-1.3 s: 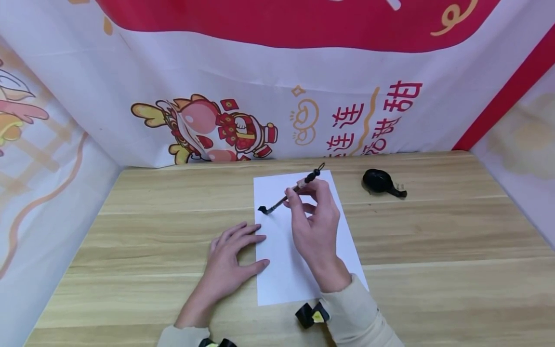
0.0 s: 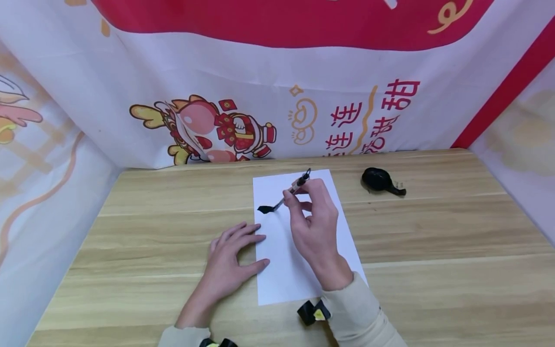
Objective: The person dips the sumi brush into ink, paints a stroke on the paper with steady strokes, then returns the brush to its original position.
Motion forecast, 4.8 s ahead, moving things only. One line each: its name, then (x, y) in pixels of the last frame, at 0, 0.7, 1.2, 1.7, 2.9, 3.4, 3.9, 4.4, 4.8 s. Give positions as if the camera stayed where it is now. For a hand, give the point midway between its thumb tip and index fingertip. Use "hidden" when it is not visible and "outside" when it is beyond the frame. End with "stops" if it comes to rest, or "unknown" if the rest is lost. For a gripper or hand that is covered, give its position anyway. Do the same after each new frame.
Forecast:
sumi calligraphy brush: (290, 193) (293, 191) (300, 189) (306, 187) (322, 182) (329, 180) (335, 179) (341, 178) (348, 177)
right hand: (284, 189) (287, 188) (294, 185) (301, 183) (319, 177) (326, 174) (333, 173) (340, 171) (346, 168)

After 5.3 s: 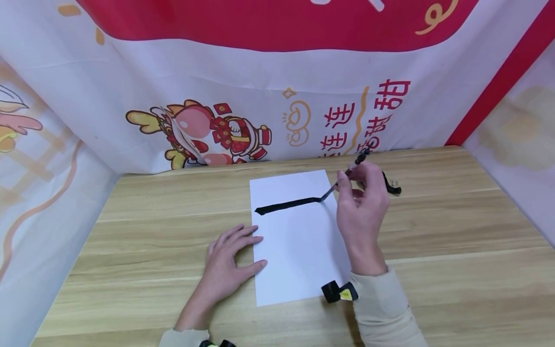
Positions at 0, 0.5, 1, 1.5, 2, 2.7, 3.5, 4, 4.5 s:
sumi calligraphy brush: (343, 176) (344, 177) (345, 177) (345, 177) (345, 176) (350, 176) (356, 174) (376, 168) (407, 161)
right hand: (341, 168) (342, 167) (342, 167) (343, 168) (343, 167) (348, 166) (355, 166) (373, 159) (406, 151)

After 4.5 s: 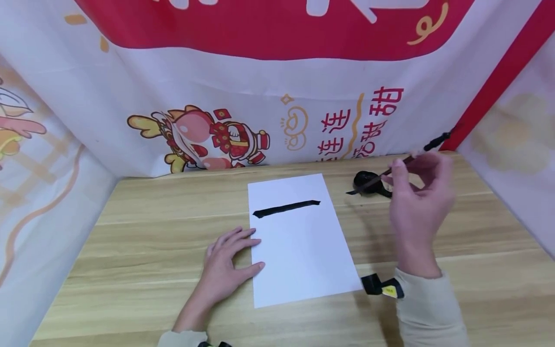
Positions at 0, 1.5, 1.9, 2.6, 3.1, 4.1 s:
sumi calligraphy brush: (400, 165) (398, 207) (393, 214) (388, 236) stops
right hand: (399, 155) (395, 205) (387, 212) (379, 233) stops

